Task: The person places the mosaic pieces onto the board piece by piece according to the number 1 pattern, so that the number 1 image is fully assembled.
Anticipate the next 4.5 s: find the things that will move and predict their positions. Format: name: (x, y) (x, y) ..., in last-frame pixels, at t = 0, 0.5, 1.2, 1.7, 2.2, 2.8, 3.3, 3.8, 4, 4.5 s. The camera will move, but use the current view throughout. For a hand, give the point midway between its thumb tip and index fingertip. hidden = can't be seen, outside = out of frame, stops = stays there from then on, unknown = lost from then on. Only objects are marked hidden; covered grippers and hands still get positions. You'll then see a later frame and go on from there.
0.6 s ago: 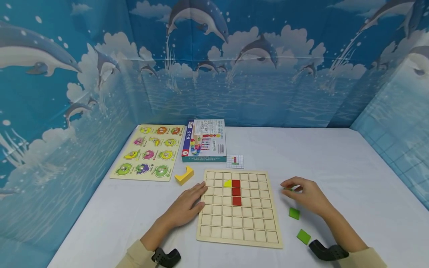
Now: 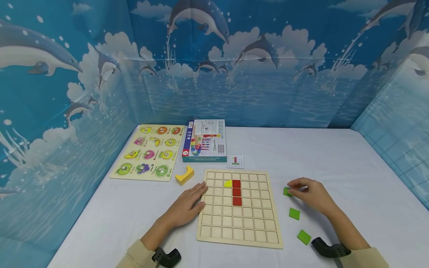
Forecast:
green square mosaic tile: (288, 192) (288, 192) (289, 192) (286, 193) (281, 195) (271, 196) (260, 197) (252, 200) (248, 202) (239, 206)
right hand: (294, 189) (294, 191) (294, 192) (292, 188) (287, 190) (277, 192) (265, 194) (256, 197) (253, 199) (244, 203)

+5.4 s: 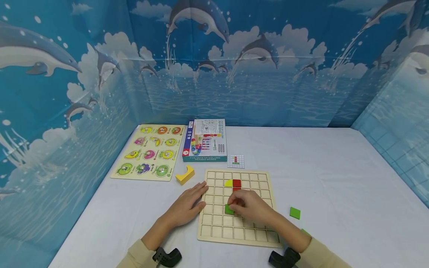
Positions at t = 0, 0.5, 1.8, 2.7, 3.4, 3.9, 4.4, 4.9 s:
right hand: (235, 207) (233, 207) (234, 208) (250, 205) (272, 201) (286, 197) (295, 199) (295, 210)

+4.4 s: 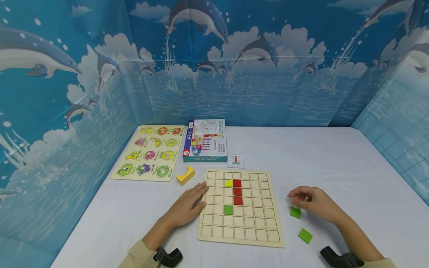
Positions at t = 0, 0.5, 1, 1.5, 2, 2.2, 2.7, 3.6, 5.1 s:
green square mosaic tile: (296, 212) (296, 212) (295, 211) (291, 207) (285, 207) (281, 208) (272, 207) (251, 207) (239, 210)
right hand: (295, 199) (295, 210) (297, 212) (293, 208) (287, 208) (282, 210) (273, 208) (253, 208) (242, 215)

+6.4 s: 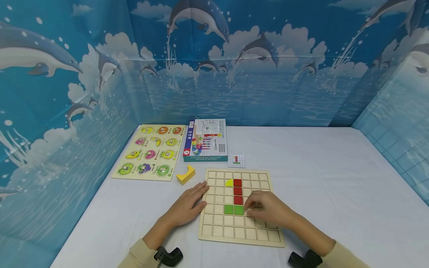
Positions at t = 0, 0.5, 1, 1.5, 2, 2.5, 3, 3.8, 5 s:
green square mosaic tile: (305, 236) (305, 236) (305, 236) (305, 236) (305, 236) (305, 233) (302, 219) (287, 208) (263, 204)
right hand: (252, 212) (268, 209) (284, 210) (299, 224) (308, 233) (311, 232) (305, 220) (289, 210) (267, 205)

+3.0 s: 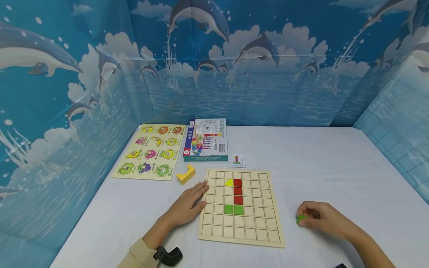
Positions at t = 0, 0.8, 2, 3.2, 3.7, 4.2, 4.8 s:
green square mosaic tile: (302, 220) (287, 209) (263, 204) (249, 210) stops
right hand: (305, 221) (289, 210) (267, 205) (252, 208) stops

